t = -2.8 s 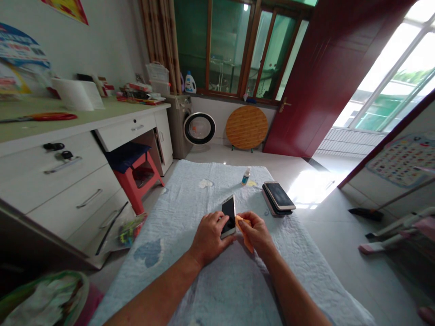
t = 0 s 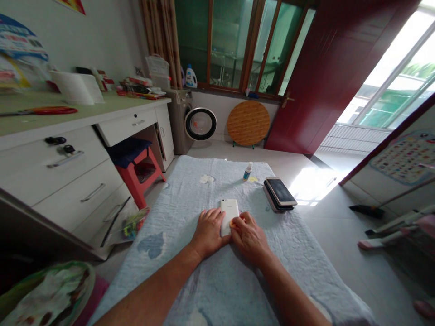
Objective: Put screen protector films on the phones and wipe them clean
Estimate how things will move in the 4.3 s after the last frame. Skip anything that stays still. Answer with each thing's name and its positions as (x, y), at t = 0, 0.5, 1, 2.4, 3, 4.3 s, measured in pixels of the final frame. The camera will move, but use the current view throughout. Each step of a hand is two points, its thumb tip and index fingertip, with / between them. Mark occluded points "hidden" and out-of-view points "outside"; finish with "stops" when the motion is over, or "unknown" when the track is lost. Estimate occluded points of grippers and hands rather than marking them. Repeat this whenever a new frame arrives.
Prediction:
small orange wiping cloth: (233, 225) (237, 222) (234, 220) (237, 199) (221, 201) (235, 198)
right hand: (232, 229)/(232, 229) (238, 224)/(236, 220) (234, 219)/(231, 225) (238, 198)/(235, 201) (220, 197)/(218, 198) (238, 196)/(236, 198)

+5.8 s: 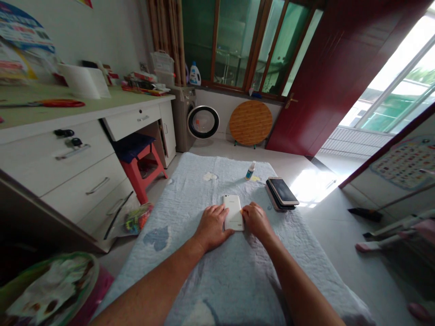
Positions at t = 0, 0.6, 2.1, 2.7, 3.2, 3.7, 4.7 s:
small orange wiping cloth: (241, 212) (238, 195) (227, 194) (242, 206) (244, 229) (238, 204) (223, 195)
right hand: (244, 211)/(243, 217) (238, 194)/(235, 194) (230, 193)/(227, 195) (243, 206)/(241, 207) (246, 229)/(246, 233) (239, 203)/(235, 204) (223, 195)/(221, 198)

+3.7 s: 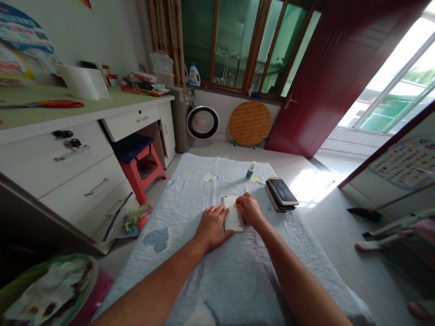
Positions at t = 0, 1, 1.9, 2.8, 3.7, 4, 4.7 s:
small orange wiping cloth: (238, 205) (223, 196) hidden hidden hidden (235, 234) (236, 223)
left hand: (234, 233)/(230, 213) (234, 232)/(226, 205) (232, 232)/(220, 197) (222, 237)/(231, 211) (224, 224)/(232, 214) (228, 228)/(232, 214) (231, 233)/(230, 208)
right hand: (239, 204)/(235, 205) (223, 196)/(221, 198) (221, 198)/(220, 202) (224, 231)/(222, 236) (228, 234)/(225, 238) (238, 233)/(234, 237) (234, 222)/(232, 227)

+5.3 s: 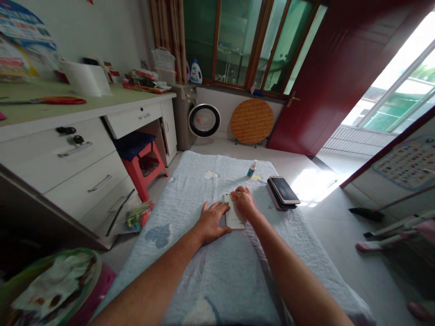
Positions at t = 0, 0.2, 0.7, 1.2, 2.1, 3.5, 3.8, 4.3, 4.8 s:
small orange wiping cloth: (233, 195) (227, 205) (229, 210) (225, 196) (234, 193) (246, 232) (245, 228) (242, 225) (239, 222)
left hand: (231, 230)/(231, 208) (232, 230)/(228, 203) (233, 231)/(229, 205) (232, 231)/(233, 206) (232, 231)/(231, 208) (232, 230)/(231, 208) (228, 219)/(232, 209) (227, 218)/(231, 209) (233, 231)/(232, 209)
right hand: (233, 196)/(231, 199) (229, 206)/(226, 211) (229, 212)/(225, 214) (225, 196)/(224, 200) (235, 192)/(233, 193) (248, 230)/(245, 236) (249, 228)/(244, 230) (227, 226)/(225, 229) (242, 221)/(238, 226)

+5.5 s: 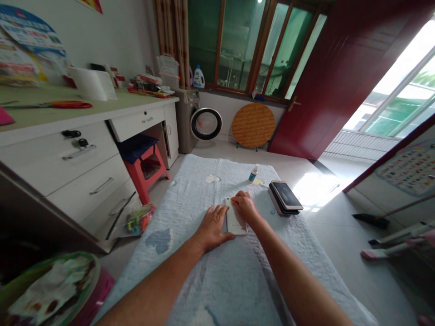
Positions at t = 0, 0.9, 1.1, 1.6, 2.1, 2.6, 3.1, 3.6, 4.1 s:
small orange wiping cloth: (234, 202) (236, 200) (230, 199) hidden hidden hidden (224, 202) (228, 195) (245, 202)
left hand: (236, 236)/(232, 209) (235, 238)/(231, 213) (235, 237)/(231, 214) (232, 237)/(225, 206) (233, 238)/(224, 200) (233, 236)/(223, 199) (235, 238)/(226, 211) (235, 237)/(235, 215) (235, 238)/(233, 215)
right hand: (233, 201)/(230, 205) (237, 201)/(234, 203) (230, 198)/(227, 202) (227, 222)/(223, 224) (224, 207)/(224, 211) (226, 222)/(224, 225) (226, 200)/(223, 202) (229, 197)/(227, 199) (244, 202)/(242, 205)

